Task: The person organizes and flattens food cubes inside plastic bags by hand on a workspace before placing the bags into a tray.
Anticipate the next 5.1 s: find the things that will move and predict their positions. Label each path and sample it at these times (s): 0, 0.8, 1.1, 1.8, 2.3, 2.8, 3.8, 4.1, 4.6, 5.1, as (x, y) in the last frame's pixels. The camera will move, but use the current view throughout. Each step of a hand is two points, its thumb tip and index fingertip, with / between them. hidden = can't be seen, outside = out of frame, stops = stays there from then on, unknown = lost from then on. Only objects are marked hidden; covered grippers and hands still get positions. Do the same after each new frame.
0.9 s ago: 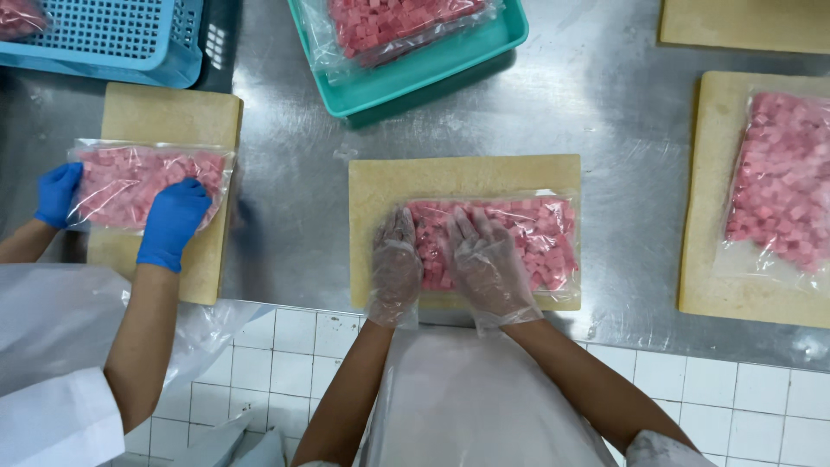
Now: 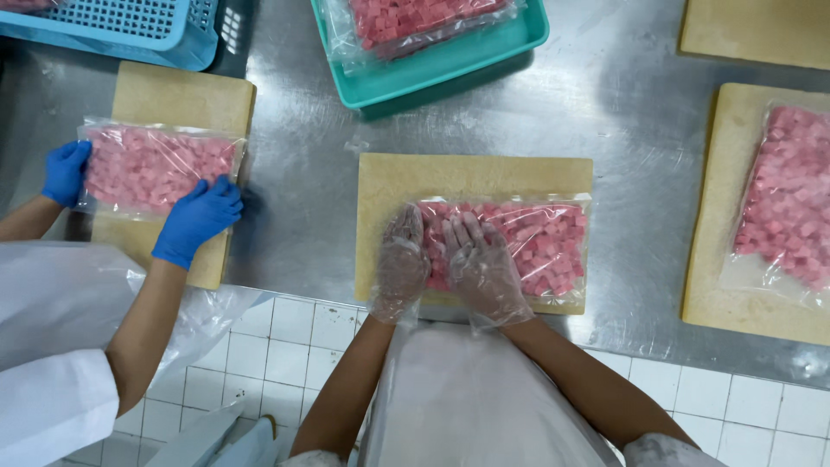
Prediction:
left hand: (468, 245)/(458, 217) (423, 251)/(417, 207) (423, 252)/(417, 207) (421, 250)/(414, 207) (422, 252)/(411, 206) (423, 253)/(413, 208) (423, 252)/(415, 208) (420, 250)/(415, 208) (417, 244)/(415, 201) (420, 247)/(419, 201)
right hand: (451, 242)/(444, 218) (477, 234)/(490, 208) (479, 230)/(486, 211) (473, 227)/(491, 226) (476, 229)/(492, 225) (478, 213)/(492, 205) (463, 228)/(487, 190) (487, 226)/(502, 195) (493, 245)/(528, 205) (514, 262)/(551, 225)

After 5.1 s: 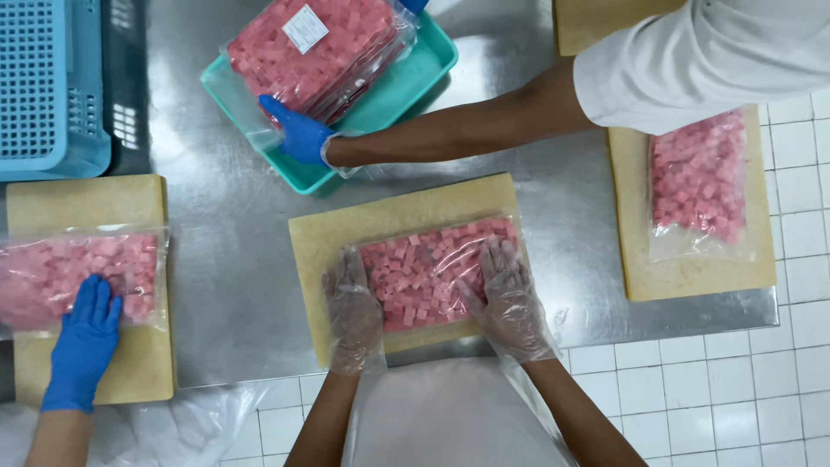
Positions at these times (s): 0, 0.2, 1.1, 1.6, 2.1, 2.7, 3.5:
right hand: (459, 290)/(483, 245) (496, 278)/(492, 242) (488, 257)/(495, 246) (482, 268)/(485, 257) (550, 262)/(543, 281) (492, 267)/(480, 250) (534, 260)/(509, 252)

